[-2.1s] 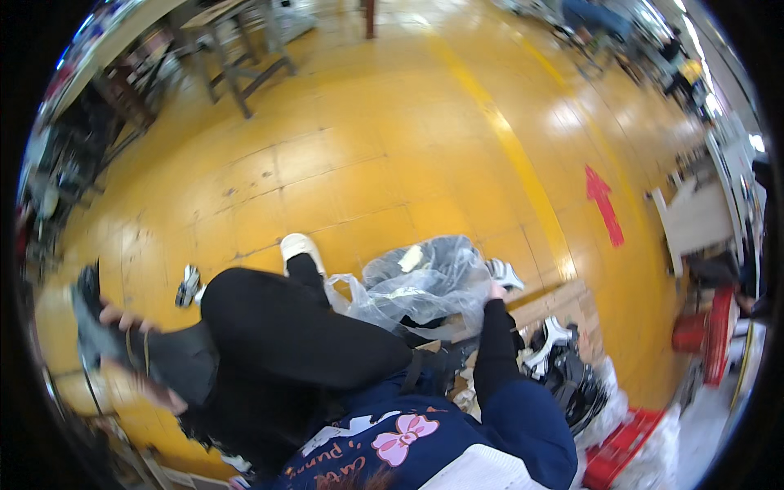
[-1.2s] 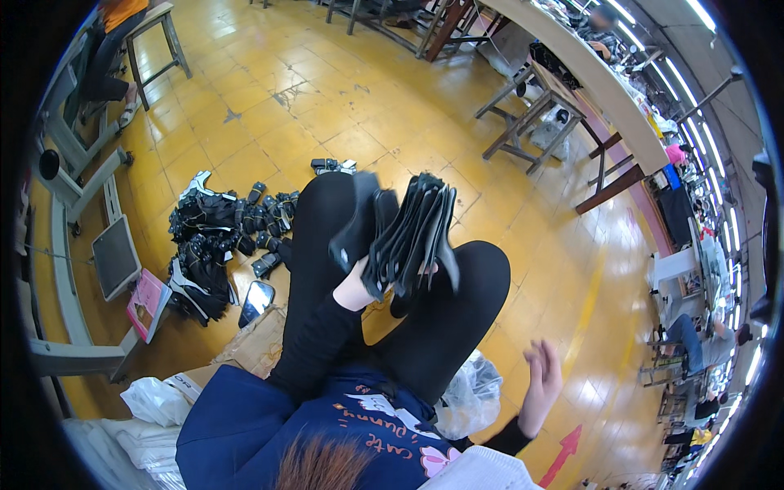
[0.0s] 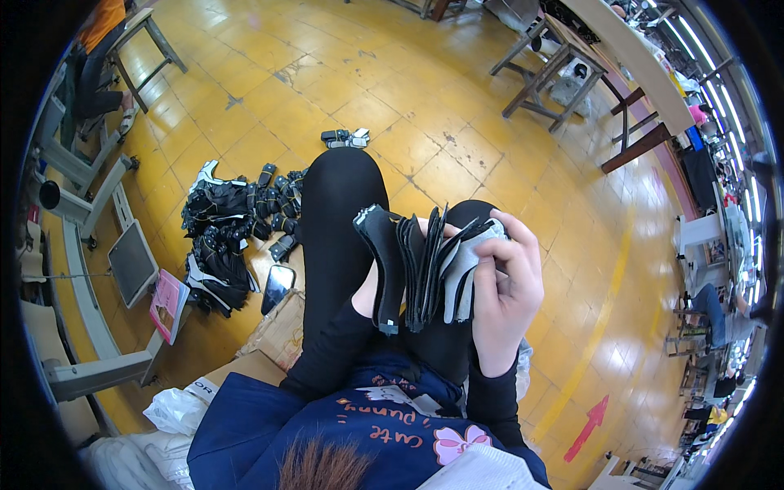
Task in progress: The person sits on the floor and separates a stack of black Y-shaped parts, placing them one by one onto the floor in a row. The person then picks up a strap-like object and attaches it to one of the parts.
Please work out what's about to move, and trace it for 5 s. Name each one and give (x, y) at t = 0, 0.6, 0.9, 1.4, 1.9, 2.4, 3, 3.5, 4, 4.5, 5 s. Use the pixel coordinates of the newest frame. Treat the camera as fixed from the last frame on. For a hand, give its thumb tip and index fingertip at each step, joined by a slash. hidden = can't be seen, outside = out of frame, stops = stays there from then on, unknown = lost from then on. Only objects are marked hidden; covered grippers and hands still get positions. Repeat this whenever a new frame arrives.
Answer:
banded bundle of black and grey Y-shaped parts: (423, 263) (431, 271) (432, 271) (436, 273) (439, 274) (443, 275) (449, 274) stops
left hand: (430, 235)/(451, 234) (436, 235)/(464, 240) (453, 247)/(466, 244) (452, 269)/(452, 249) (451, 273)/(452, 249) (449, 272)/(453, 254) (454, 271)/(465, 250) (457, 278)/(461, 251) (457, 277)/(460, 251) (455, 273)/(468, 251) (455, 274)/(474, 250)
right hand: (481, 254)/(485, 248) (467, 259)/(480, 254) (477, 260)/(478, 258) (476, 262)/(476, 259) (468, 267)/(476, 261) (463, 275)/(473, 253) (459, 282)/(471, 263) (460, 281)/(474, 264) (477, 275)/(475, 261) (465, 284)/(469, 262) (455, 299)/(471, 269)

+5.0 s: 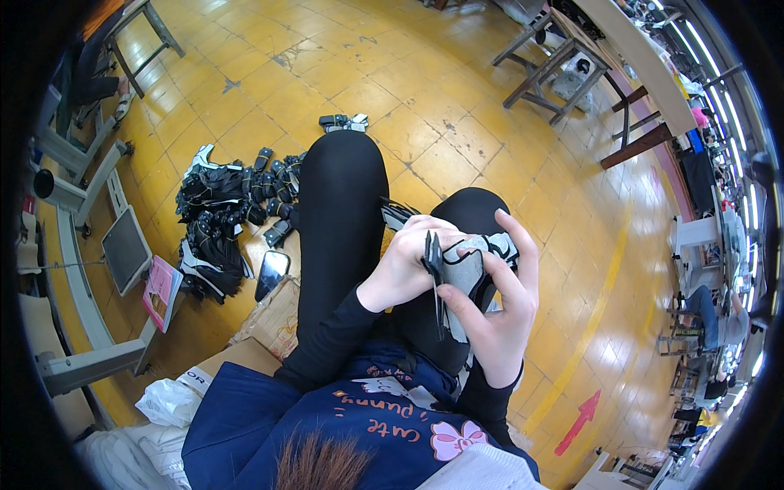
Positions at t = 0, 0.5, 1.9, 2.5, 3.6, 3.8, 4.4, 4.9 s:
banded bundle of black and grey Y-shaped parts: (453, 262) (447, 244) (317, 150) (333, 148) hidden hidden hidden hidden
loose stack of black Y-shaped parts: hidden hidden hidden hidden (488, 211) (482, 202) (472, 194) (452, 191)
small banded bundle of dark parts: (332, 121) (332, 121) (332, 121) (332, 121) (283, 131) stops
small banded bundle of white and black parts: (356, 122) (356, 122) (356, 122) (356, 122) (281, 150) (287, 151) stops
left hand: (454, 263)/(473, 239) (449, 254)/(444, 198) (289, 126)/(295, 130) (339, 132)/(337, 129) (288, 158)/(282, 147) (367, 151)/(367, 139) (379, 172)/(372, 168) (453, 192)/(456, 200)
right hand: (454, 289)/(471, 259) (487, 277)/(530, 224) (427, 205)/(424, 206) (434, 229)/(431, 228) (481, 214)/(480, 216) (474, 205)/(473, 208) (464, 200)/(463, 201) (469, 194)/(491, 184)

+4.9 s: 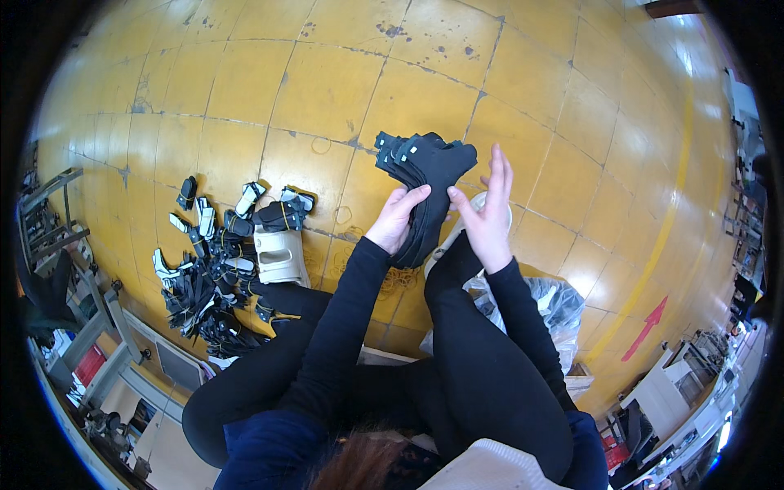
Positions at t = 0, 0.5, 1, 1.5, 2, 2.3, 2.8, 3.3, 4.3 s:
loose stack of black Y-shaped parts: (425, 178) (402, 175) (394, 183) (387, 178) (404, 177) (411, 176) (408, 174) (415, 178) (356, 161)
black Y-shaped part: hidden (432, 187) (445, 173) (447, 168) (495, 107) stops
black Y-shaped part: hidden hidden hidden hidden hidden hidden (462, 165) (559, 152) (556, 150)
left hand: (426, 187)/(439, 183) (407, 186)/(411, 178) (403, 192)/(401, 182) (386, 184)/(386, 177) (412, 183)/(407, 171) (424, 183)/(417, 169) (426, 187)/(420, 172) (425, 192)/(417, 176) (378, 169)/(369, 161)
right hand: (453, 189)/(490, 148) (454, 187)/(454, 177) (442, 176)/(443, 158) (458, 180)/(468, 162) (512, 107)/(510, 98) (464, 138)/(458, 126) (477, 169)/(473, 156) (572, 153)/(574, 141) (393, 169)/(398, 172)

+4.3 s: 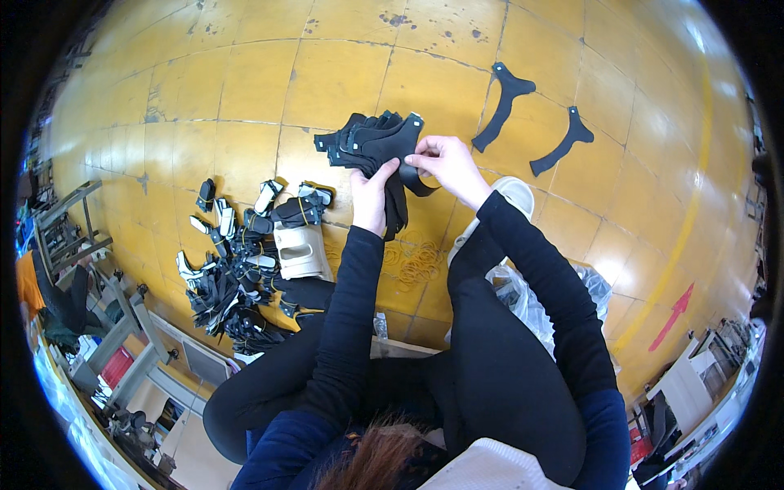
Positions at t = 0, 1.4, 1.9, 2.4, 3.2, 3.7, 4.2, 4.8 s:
loose stack of black Y-shaped parts: (371, 153) (313, 178) (342, 168) (356, 165) (391, 181) (394, 172) (366, 168) (364, 170)
black Y-shaped part: (399, 145) (436, 72) (431, 75) (431, 75) (431, 75) (431, 75) (431, 75) hidden
black Y-shaped part: hidden hidden hidden hidden (438, 158) (422, 163) (434, 158) (433, 79)
left hand: (394, 160)/(385, 152) (319, 177)/(315, 171) (357, 170)/(348, 155) (370, 171)/(361, 156) (395, 201)/(414, 169) (418, 184)/(420, 167) (381, 175)/(381, 161) (374, 177)/(375, 162)
right hand: (409, 160)/(415, 162) (394, 78)/(409, 67) (370, 152)/(361, 119) (386, 167)/(387, 156) (439, 157)/(437, 149) (437, 172)/(438, 150) (451, 162)/(447, 151) (446, 75)/(440, 68)

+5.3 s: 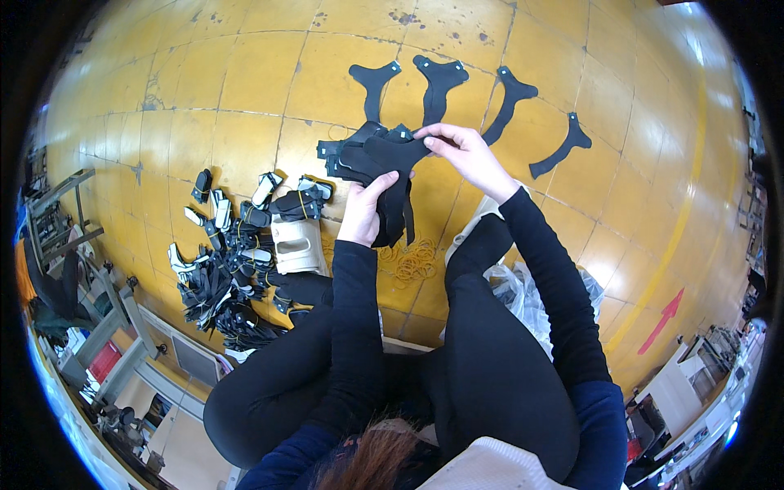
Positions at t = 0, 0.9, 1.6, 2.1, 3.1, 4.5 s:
loose stack of black Y-shaped parts: (374, 165) (406, 167) (433, 179) (439, 175) (378, 165) (277, 171)
black Y-shaped part: (404, 151) (584, 182) (606, 181) stops
black Y-shaped part: hidden hidden (476, 184) (499, 189) (453, 146) (316, 91)
left hand: (395, 174)/(390, 155) (411, 178)/(412, 170) (448, 197)/(441, 176) (442, 185)/(448, 175) (412, 185)/(405, 168) (288, 176)/(297, 165)
right hand: (427, 140)/(417, 138) (596, 195)/(601, 180) (565, 165)/(558, 156) (511, 193)/(503, 186) (473, 150)/(466, 143) (362, 158)/(350, 142)

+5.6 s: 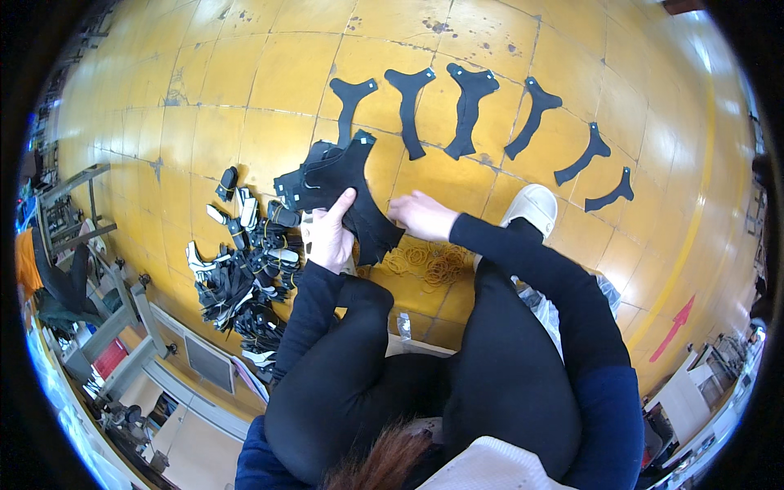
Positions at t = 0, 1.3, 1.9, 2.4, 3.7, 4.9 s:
loose stack of black Y-shaped parts: (333, 186) (383, 196) (365, 194) (362, 180) (521, 190) (517, 184)
black Y-shaped part: hidden (406, 197) (446, 186) (520, 189) (625, 258) (625, 258)
black Y-shaped part: hidden hidden hidden hidden (541, 199) (554, 234)
left hand: (350, 195)/(345, 179) (397, 213)/(390, 189) (383, 205)/(371, 186) (377, 206)/(374, 182) (535, 220)/(533, 197) (520, 191)/(528, 192)
right hand: (401, 223)/(398, 224) (424, 192)/(423, 178) (459, 183)/(458, 176) (533, 188)/(529, 181) (571, 202)/(571, 194) (569, 242)/(575, 238)

